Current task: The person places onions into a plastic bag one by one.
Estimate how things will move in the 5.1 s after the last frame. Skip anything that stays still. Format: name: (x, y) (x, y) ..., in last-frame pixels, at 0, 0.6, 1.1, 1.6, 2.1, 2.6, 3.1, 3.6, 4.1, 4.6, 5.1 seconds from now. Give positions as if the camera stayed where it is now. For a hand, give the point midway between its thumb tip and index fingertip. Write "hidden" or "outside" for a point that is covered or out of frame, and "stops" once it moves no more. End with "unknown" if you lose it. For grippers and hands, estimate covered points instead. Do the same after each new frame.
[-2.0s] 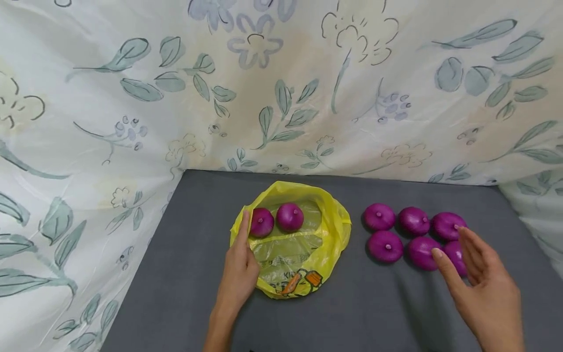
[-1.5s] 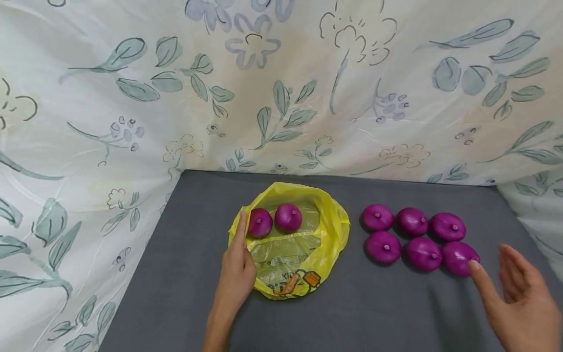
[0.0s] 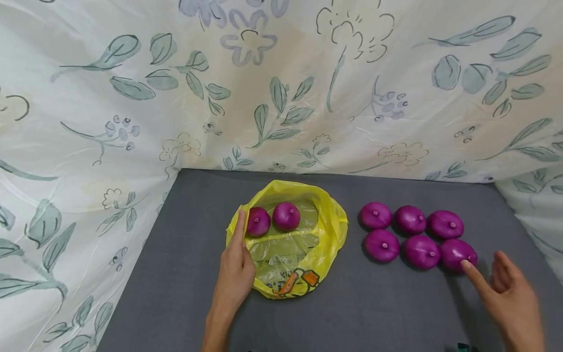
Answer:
purple onion: (457, 255) (457, 255) (456, 255) (466, 256) (475, 249) (460, 241) (432, 230) (413, 224) (387, 218) (363, 213) (346, 210)
right hand: (490, 257) (473, 252) (467, 249) (476, 251) (488, 242) (471, 236) (438, 224) (418, 218) (391, 212) (368, 211) (351, 208)

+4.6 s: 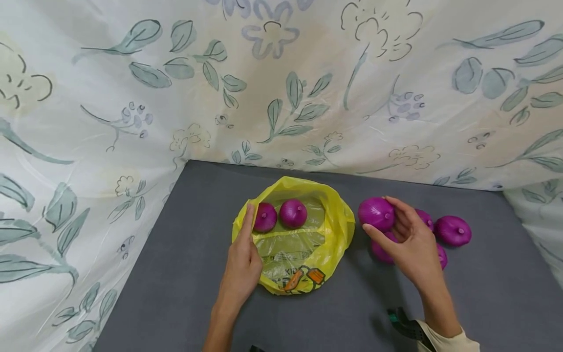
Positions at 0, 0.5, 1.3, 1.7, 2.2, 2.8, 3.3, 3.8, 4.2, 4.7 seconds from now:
purple onion: (376, 214) (359, 210) (333, 209) (325, 209) (320, 212) (319, 212) (317, 212) stops
right hand: (378, 212) (362, 208) (336, 208) (327, 208) (321, 211) (319, 210) stops

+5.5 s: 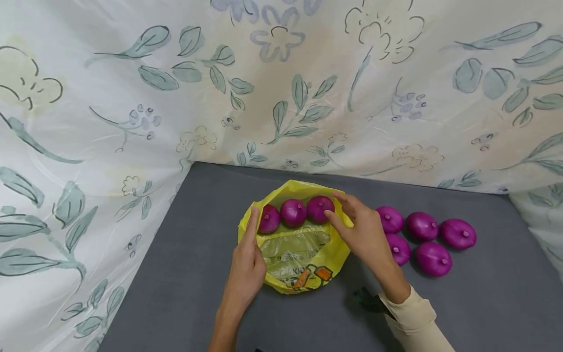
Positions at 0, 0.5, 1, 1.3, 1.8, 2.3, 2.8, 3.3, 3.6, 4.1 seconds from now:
right hand: (333, 205) (373, 190) (432, 190) (471, 198) (525, 215) (559, 233) outside outside (537, 249) (493, 238)

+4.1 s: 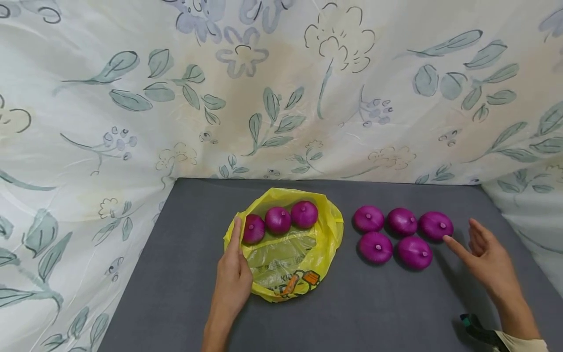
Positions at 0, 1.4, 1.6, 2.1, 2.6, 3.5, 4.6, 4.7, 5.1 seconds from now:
purple onion: (435, 226) (432, 227) (433, 227) (433, 228) (435, 229) (442, 219) (422, 206) (420, 206) (412, 205)
right hand: (465, 228) (439, 223) (438, 224) (438, 224) (443, 226) (449, 216) (426, 203) (424, 201) (416, 202)

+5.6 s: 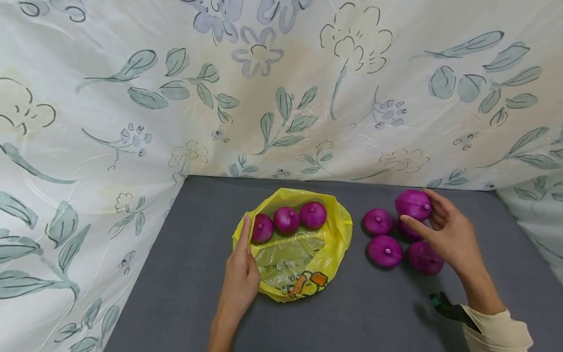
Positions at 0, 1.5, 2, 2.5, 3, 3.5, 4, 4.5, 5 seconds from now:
purple onion: (413, 205) (379, 205) (365, 205) (362, 206) (346, 208) (328, 214) (313, 220) (299, 226) (285, 235)
right hand: (419, 203) (380, 204) (367, 204) (363, 205) (347, 208) (329, 214) (315, 222) (301, 228) (286, 237)

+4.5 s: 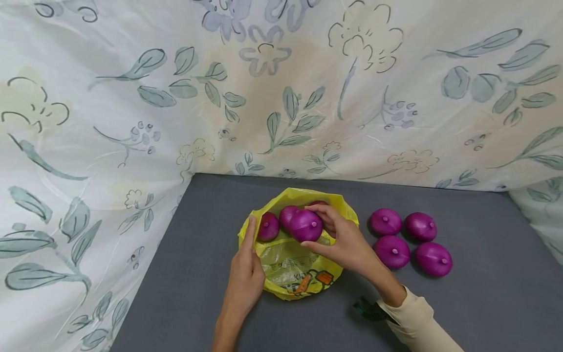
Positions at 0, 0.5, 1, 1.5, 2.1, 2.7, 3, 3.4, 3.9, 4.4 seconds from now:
purple onion: (305, 226) (291, 235) (281, 240) (272, 246) (268, 251) (269, 252) (269, 253) (268, 254) (268, 258) (271, 258)
right hand: (307, 228) (291, 237) (280, 242) (271, 248) (266, 253) (269, 253) (268, 254) (267, 255) (269, 257) (282, 249)

